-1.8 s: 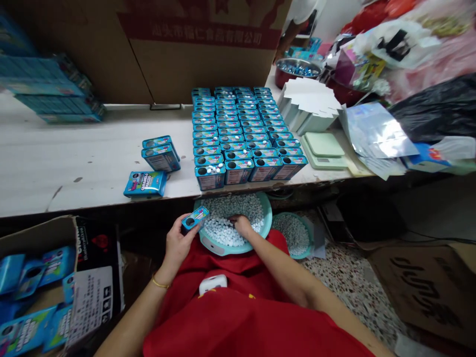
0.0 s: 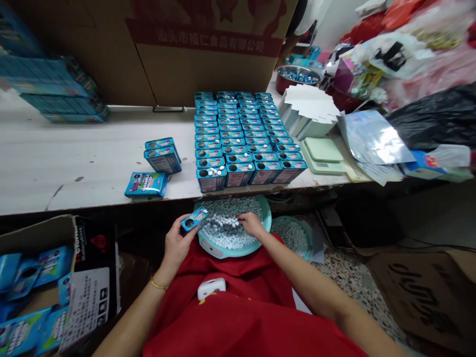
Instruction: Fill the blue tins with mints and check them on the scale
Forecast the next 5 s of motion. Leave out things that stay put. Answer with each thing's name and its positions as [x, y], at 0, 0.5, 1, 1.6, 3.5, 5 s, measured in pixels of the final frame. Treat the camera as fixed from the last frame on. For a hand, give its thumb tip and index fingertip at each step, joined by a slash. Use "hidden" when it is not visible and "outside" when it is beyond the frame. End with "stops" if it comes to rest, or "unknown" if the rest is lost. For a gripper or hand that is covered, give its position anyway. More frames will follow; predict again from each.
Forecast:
metal scoop: [228, 222] [230, 219] [233, 215] [230, 225] [242, 232] [234, 215]
blue mint tin: [194, 219] [214, 221] [213, 221] [198, 219] [171, 170] [171, 170]
blue mint tin: [146, 184] [146, 184] [146, 184] [146, 184] [139, 189] [179, 266]
left hand: [197, 227]/[190, 216] [215, 228]/[215, 215] [215, 229]/[213, 216] [199, 227]/[194, 216] [145, 190]/[127, 187] [177, 270]/[178, 253]
right hand: [241, 221]/[234, 219] [250, 217]/[241, 220] [254, 215]/[249, 218] [239, 225]/[232, 224] [258, 234]/[250, 234] [233, 216]/[226, 215]

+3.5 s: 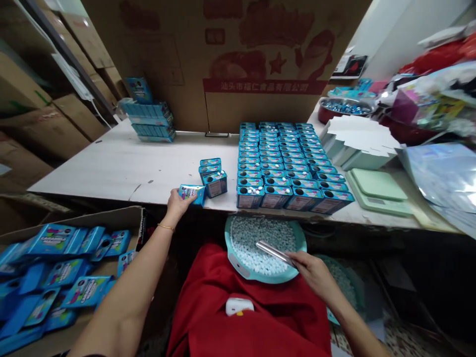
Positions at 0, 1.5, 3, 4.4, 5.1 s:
metal scoop: [274, 253] [265, 236] [264, 241] [277, 239] [264, 236]
blue mint tin: [191, 194] [210, 269] [230, 230] [241, 233] [233, 230]
left hand: [194, 196]/[182, 191] [210, 272]/[212, 257] [233, 237]/[226, 226] [238, 240]/[236, 228] [234, 236]/[228, 225]
right hand: [293, 259]/[282, 257] [264, 236]/[256, 234] [270, 247]/[264, 243] [296, 242]/[288, 244] [278, 243]/[270, 238]

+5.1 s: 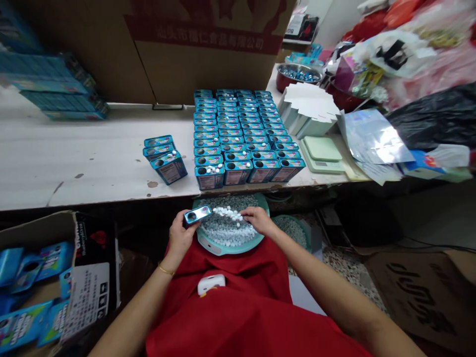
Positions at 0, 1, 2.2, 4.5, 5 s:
metal scoop: [231, 214] [242, 220] [228, 214] hidden [234, 230]
blue mint tin: [170, 167] [170, 167] [170, 167] [180, 105] [181, 110]
blue mint tin: [198, 215] [205, 220] [215, 218] [181, 120] [181, 120]
blue mint tin: [159, 152] [159, 152] [159, 152] [180, 98] [181, 104]
blue mint tin: [158, 142] [158, 142] [158, 142] [180, 92] [182, 99]
left hand: [199, 221]/[192, 212] [202, 226]/[198, 215] [212, 224]/[211, 213] [174, 123]/[167, 94] [38, 289]/[13, 283]
right hand: [244, 218]/[237, 215] [254, 220]/[249, 222] [239, 215]/[237, 217] unknown

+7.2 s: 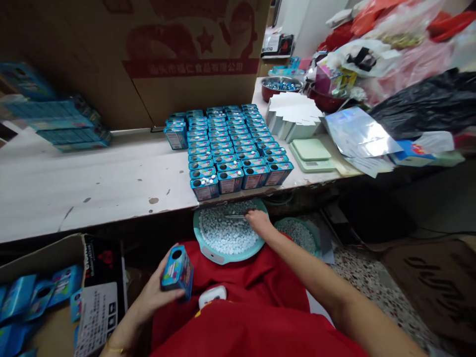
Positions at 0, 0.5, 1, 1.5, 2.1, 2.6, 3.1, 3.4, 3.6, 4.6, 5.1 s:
metal scoop: [236, 216] [231, 225] [232, 216] [221, 220] [226, 219] [229, 218] [223, 221] [222, 219] [243, 219] [227, 219] [222, 218]
blue mint tin: [177, 272] [189, 239] [212, 228] [220, 232] [195, 238] [202, 230] [216, 231] [217, 231] [208, 230] [214, 229] [215, 230]
left hand: [182, 285]/[175, 246] [199, 252]/[184, 226] [219, 238]/[206, 214] [230, 243]/[212, 219] [209, 245]/[185, 227] [213, 239]/[194, 218] [224, 241]/[210, 218] [224, 240]/[210, 218] [218, 240]/[200, 218] [222, 240]/[207, 217] [224, 241]/[208, 218]
right hand: [250, 219]/[247, 220] [230, 230]/[224, 228] [247, 217]/[238, 218] [226, 222]/[226, 218] unknown

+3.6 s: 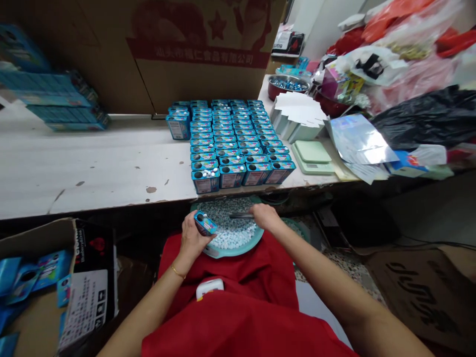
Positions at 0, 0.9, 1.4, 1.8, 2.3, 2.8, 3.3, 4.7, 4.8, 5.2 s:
metal scoop: [241, 215] [225, 214] [221, 212] [229, 222] [225, 216] [217, 217] [238, 210] [233, 227] [233, 228] [230, 223]
blue mint tin: [205, 223] [211, 223] [212, 224] [196, 226] [197, 226] [211, 226] [193, 221] [147, 177] stops
blue mint tin: [64, 290] [64, 290] [64, 290] [64, 290] [64, 290] [64, 290] [64, 290] [33, 294] outside [147, 274]
left hand: [215, 234]/[198, 211] [218, 234]/[205, 210] [220, 235]/[206, 211] [208, 235]/[188, 213] [208, 234]/[189, 212] [219, 238]/[206, 213] [205, 228]/[179, 205] [37, 295]/[9, 299] outside [140, 282]/[135, 267]
right hand: [254, 216]/[248, 218] [244, 215]/[233, 216] [234, 212]/[231, 213] [239, 224]/[235, 223] [238, 221]/[231, 217] [230, 214]/[228, 215] [255, 213]/[245, 211] unknown

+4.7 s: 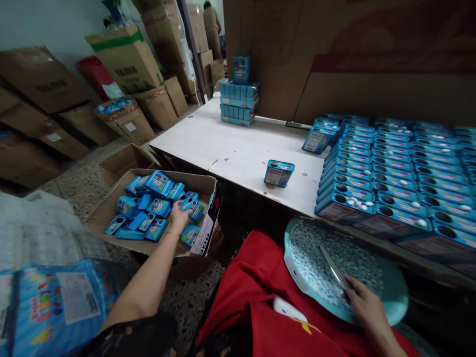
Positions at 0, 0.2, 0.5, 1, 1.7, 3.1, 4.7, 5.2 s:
metal scoop: [338, 270] [334, 271] [337, 263] [334, 260] [360, 258] [325, 253] [328, 266] [359, 262]
blue mint tin: [192, 207] [191, 199] [258, 249] [272, 290] [323, 250] [306, 234] [307, 234] [319, 244]
left hand: [193, 209]/[185, 203] [189, 204]/[181, 192] [254, 251]/[249, 235] [263, 309]/[290, 283] [326, 268]/[324, 233] [314, 250]/[300, 218] [316, 250]/[302, 219] [324, 260]/[316, 226]

